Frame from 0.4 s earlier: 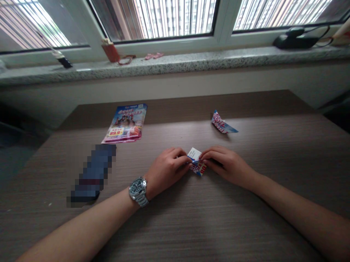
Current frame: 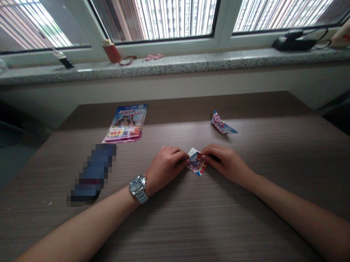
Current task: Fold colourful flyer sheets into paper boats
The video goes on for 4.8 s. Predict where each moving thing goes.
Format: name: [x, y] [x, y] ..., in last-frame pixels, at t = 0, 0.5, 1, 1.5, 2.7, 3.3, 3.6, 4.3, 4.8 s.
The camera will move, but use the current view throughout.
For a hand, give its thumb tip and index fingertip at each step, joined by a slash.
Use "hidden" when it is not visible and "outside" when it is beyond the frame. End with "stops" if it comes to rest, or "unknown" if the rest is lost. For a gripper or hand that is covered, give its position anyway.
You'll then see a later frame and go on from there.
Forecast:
left hand: [189, 162]/[188, 160] [188, 160]/[190, 158] [187, 157]/[192, 151] [191, 161]/[197, 157] [190, 160]/[193, 153] [192, 160]/[196, 153] [193, 159]/[194, 152] [192, 157]/[192, 157] [193, 158]/[193, 158]
right hand: [203, 158]/[201, 159] [203, 157]/[199, 154] [202, 160]/[193, 154] [200, 158]/[196, 150] [201, 159]/[198, 150] [201, 158]/[201, 156] [203, 154]/[206, 157] stops

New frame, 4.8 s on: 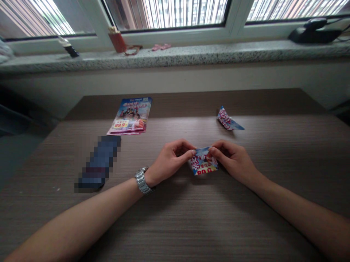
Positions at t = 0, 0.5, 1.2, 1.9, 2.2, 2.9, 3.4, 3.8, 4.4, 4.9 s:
left hand: [198, 153]/[198, 153] [197, 152]/[198, 150] [194, 148]/[196, 153] [195, 152]/[194, 157] [201, 158]/[201, 159] [199, 153]/[197, 156] [202, 159]/[199, 157] [198, 154]/[193, 152] [198, 156]/[196, 151] [197, 154]/[196, 149]
right hand: [210, 150]/[210, 155] [212, 147]/[212, 152] [212, 147]/[212, 152] [211, 149]/[211, 153] [207, 154]/[208, 159] [203, 158]/[202, 156] [203, 159]/[203, 158] [205, 157]/[204, 158] [210, 157]/[204, 160] [211, 156]/[208, 158]

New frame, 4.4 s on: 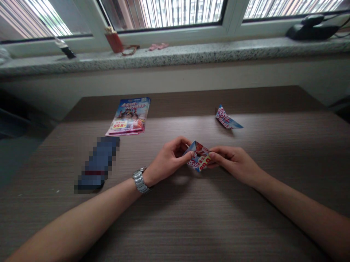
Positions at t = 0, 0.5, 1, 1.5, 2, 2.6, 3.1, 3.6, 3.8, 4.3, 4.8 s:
colourful folded paper flyer: [198, 156] [199, 155] [197, 157] [199, 157] [197, 158] [199, 154] [201, 148] [201, 158] [201, 155] [201, 147] [201, 150]
left hand: [197, 155]/[195, 150] [196, 153]/[195, 148] [193, 148]/[193, 151] [194, 148]/[193, 153] [193, 148]/[191, 152] [193, 147]/[193, 148] [191, 146]/[188, 147] [196, 152]/[195, 142] [194, 151]/[191, 145] [192, 148]/[185, 146] [188, 151]/[190, 152]
right hand: [209, 156]/[203, 158] [210, 154]/[206, 156] [210, 153]/[206, 155] [211, 151]/[209, 154] [210, 152]/[207, 153] [209, 156]/[208, 152] [209, 153]/[206, 146] [208, 159]/[202, 153] [208, 157]/[203, 151] [208, 156]/[207, 155] [217, 154]/[208, 150]

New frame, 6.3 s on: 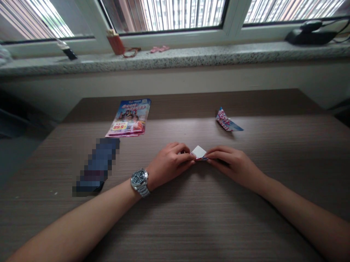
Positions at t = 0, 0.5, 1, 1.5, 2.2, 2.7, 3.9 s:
left hand: [193, 162]/[196, 159] [194, 157]/[197, 150] [194, 157]/[201, 153] [195, 157]/[201, 152] [195, 158]/[199, 151] [198, 155]/[198, 153] [193, 150]/[192, 152]
right hand: [211, 162]/[204, 161] [209, 156]/[205, 154] [208, 156]/[202, 155] [206, 156]/[201, 156] [204, 158]/[202, 151] [204, 159]/[202, 155] [210, 156]/[208, 153]

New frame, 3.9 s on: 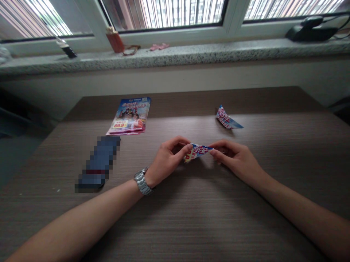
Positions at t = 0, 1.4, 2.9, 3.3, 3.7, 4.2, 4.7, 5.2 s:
colourful folded paper flyer: [196, 152] [197, 155] [197, 159] [196, 155] [196, 154] [196, 155] stops
left hand: [194, 147]/[192, 149] [196, 150]/[196, 152] [199, 155]/[199, 156] [197, 151]/[195, 152] [196, 150]/[194, 151] [197, 151]/[195, 152] stops
right hand: [210, 153]/[208, 150] [209, 154]/[208, 154] [207, 156]/[209, 163] [212, 150]/[210, 155] [210, 153]/[212, 156] [210, 153]/[212, 156] [210, 154]/[212, 157] [209, 156]/[212, 161]

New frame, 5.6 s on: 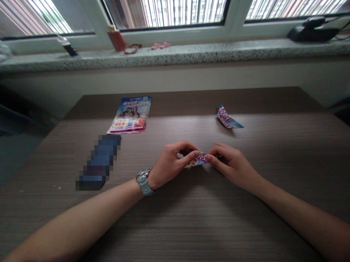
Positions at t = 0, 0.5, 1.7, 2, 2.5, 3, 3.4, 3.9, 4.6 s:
colourful folded paper flyer: [197, 159] [197, 160] [199, 159] [199, 160] [204, 151] [207, 147] stops
right hand: [207, 157]/[210, 164] [207, 158]/[209, 165] [207, 156]/[208, 163] [207, 157]/[207, 164] [209, 151]/[211, 159] [215, 146]/[215, 154] [214, 146]/[216, 154] [216, 145]/[219, 154] [214, 147]/[215, 154]

